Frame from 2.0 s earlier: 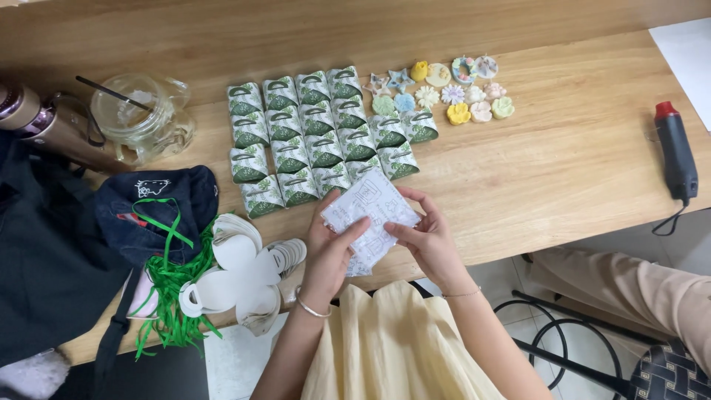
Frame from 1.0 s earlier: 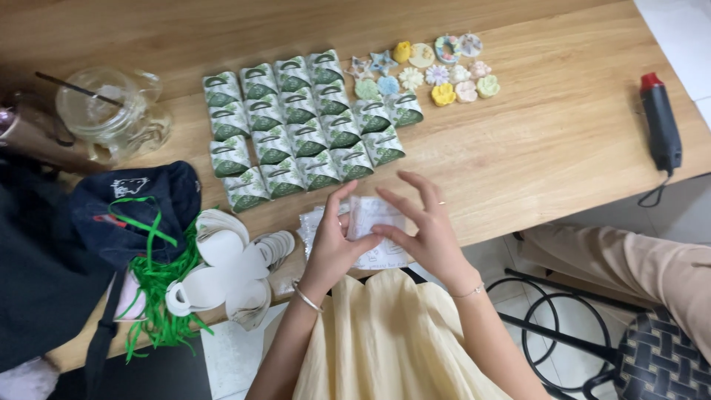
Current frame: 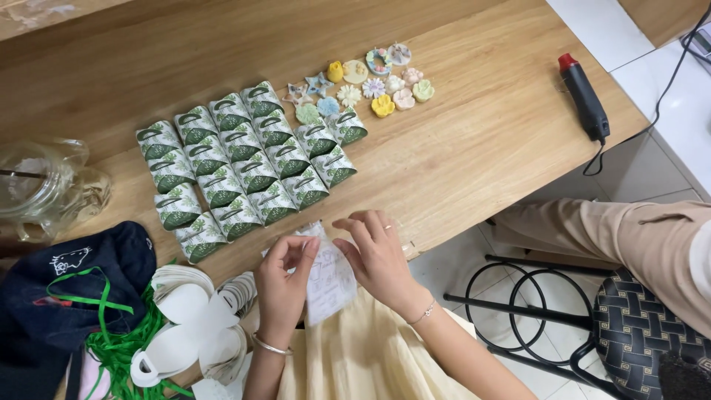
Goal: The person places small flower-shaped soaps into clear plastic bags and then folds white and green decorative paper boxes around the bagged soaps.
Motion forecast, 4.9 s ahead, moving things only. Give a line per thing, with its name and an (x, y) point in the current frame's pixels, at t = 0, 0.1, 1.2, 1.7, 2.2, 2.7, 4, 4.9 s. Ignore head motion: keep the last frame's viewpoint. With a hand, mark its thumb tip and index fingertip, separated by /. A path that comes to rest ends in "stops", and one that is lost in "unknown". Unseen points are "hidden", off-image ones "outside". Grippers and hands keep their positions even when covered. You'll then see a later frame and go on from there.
clear printed plastic bag: (329, 274) (326, 262) (330, 266) (323, 272) (279, 254) (278, 270) (294, 259) (271, 257)
pale green flower-shaped soap: (308, 113) (308, 113) (308, 113) (308, 113) (308, 113) (295, 115) (360, 156) (331, 209)
left hand: (315, 244)/(312, 243) (309, 244)/(309, 246) (353, 286)/(337, 245) (337, 316)/(323, 234) (296, 280)/(262, 232) (288, 291)/(257, 249) (308, 281)/(278, 235) (304, 286)/(244, 215)
right hand: (337, 244)/(339, 235) (335, 247)/(335, 234) (342, 287)/(328, 282) (327, 304)/(314, 290) (319, 134)/(322, 123) (292, 122)/(301, 100) (377, 155)/(349, 133) (353, 208)/(345, 185)

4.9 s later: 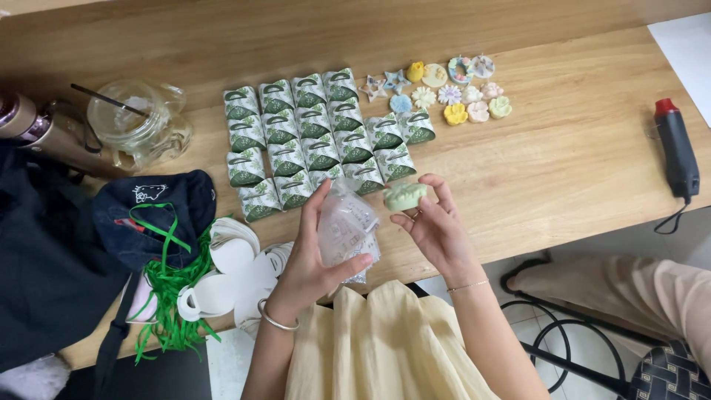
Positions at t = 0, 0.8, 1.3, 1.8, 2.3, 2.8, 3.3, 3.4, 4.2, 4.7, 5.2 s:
clear printed plastic bag: (345, 226) (354, 232) (360, 235) (373, 235) (377, 220) (368, 227) (379, 239) (380, 240) (368, 221) (373, 242) (387, 236)
pale green flower-shaped soap: (404, 197) (384, 209) (380, 225) (372, 230) (388, 212) (371, 223) (362, 238) (360, 237) (360, 230) (372, 249) (386, 248)
left hand: (370, 259)/(328, 183) (367, 264)/(340, 190) (360, 271)/(345, 196) (373, 271)/(359, 195) (348, 229)/(310, 189) (352, 228)/(357, 213) (371, 238)/(372, 219) (375, 238)/(371, 217) (342, 224)/(355, 209) (358, 235)/(367, 236) (364, 234)/(349, 208)
right hand: (428, 200)/(423, 177) (387, 233)/(403, 179) (387, 249)/(396, 194) (388, 242)/(387, 214) (408, 219)/(407, 202) (394, 224)/(387, 206) (382, 250)/(373, 227) (379, 252)/(372, 231) (402, 222)/(409, 187) (403, 231)/(401, 220) (407, 221)/(398, 217)

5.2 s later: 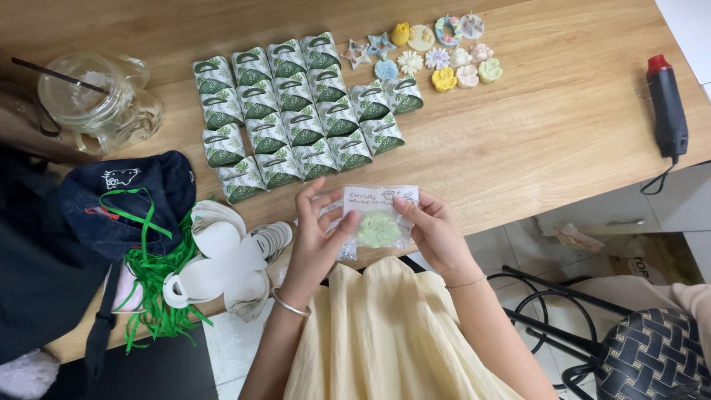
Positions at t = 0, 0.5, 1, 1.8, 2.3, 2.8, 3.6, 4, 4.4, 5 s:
clear printed plastic bag: (380, 217) (376, 219) (375, 218) (375, 212) (375, 208) (373, 210) (353, 198) (383, 213) (392, 211) (373, 216)
pale green flower-shaped soap: (379, 230) (378, 233) (379, 230) (377, 226) (375, 217) (373, 208) (347, 198) (382, 214) (392, 211) (373, 218)
white and green folding paper box: (231, 269) (231, 269) (231, 269) (231, 269) (231, 269) (231, 269) (231, 269) (231, 269) (231, 269) (160, 263)
left hand: (356, 217)/(339, 189) (382, 241)/(379, 212) (372, 232)/(373, 206) (368, 226)/(364, 204) (359, 218)/(368, 209) (363, 224)/(349, 240) (358, 231)/(366, 227) (323, 271)/(316, 257) (185, 286)/(151, 277) (115, 274)/(106, 292)
right hand: (401, 201)/(391, 197) (396, 205)/(386, 199) (395, 210)/(385, 209) (394, 205)/(386, 203) (402, 201)/(391, 195) (394, 204)/(398, 201) (394, 202)/(373, 210) (390, 203)/(377, 203) (398, 199)/(387, 194) (380, 206)/(369, 199)

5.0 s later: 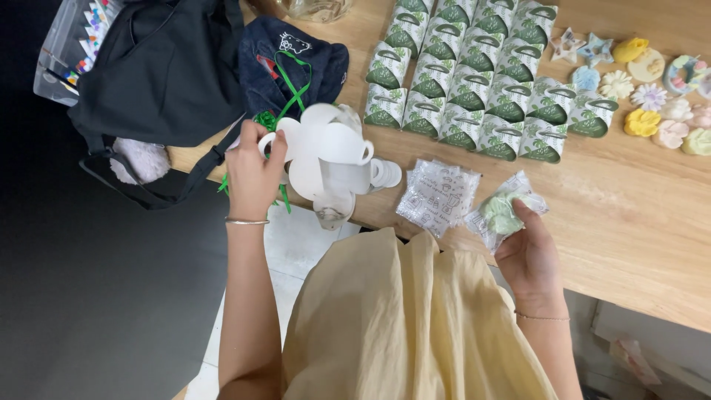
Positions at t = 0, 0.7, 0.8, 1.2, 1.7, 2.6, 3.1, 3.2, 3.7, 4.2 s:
clear printed plastic bag: (507, 211) (538, 173) (529, 177) (490, 197) (492, 191) (488, 214) hidden hidden hidden hidden
pale green flower-shaped soap: (504, 213) (530, 176) (524, 179) (489, 199) (489, 189) (488, 214) hidden hidden hidden hidden
white and green folding paper box: (322, 142) (524, 144) (532, 160) (491, 193) (487, 193) (481, 210) (492, 207) stops
left hand: (282, 131)/(267, 141) (454, 168)/(435, 182) (463, 187)/(445, 194) (478, 204)/(480, 181) (484, 202)/(481, 188) (477, 199)/(473, 184) (484, 192)/(478, 166) (490, 194)/(484, 160) (475, 177)/(491, 174) (487, 181)/(492, 159)
right hand: (522, 206)/(511, 194) (559, 179)/(556, 160) (552, 180)/(545, 162) (501, 196)/(497, 184) (495, 193)/(531, 176) (482, 275)/(511, 179) (502, 219)/(516, 187) (512, 213)/(525, 184) (519, 205)/(513, 197) (515, 206)/(525, 178)

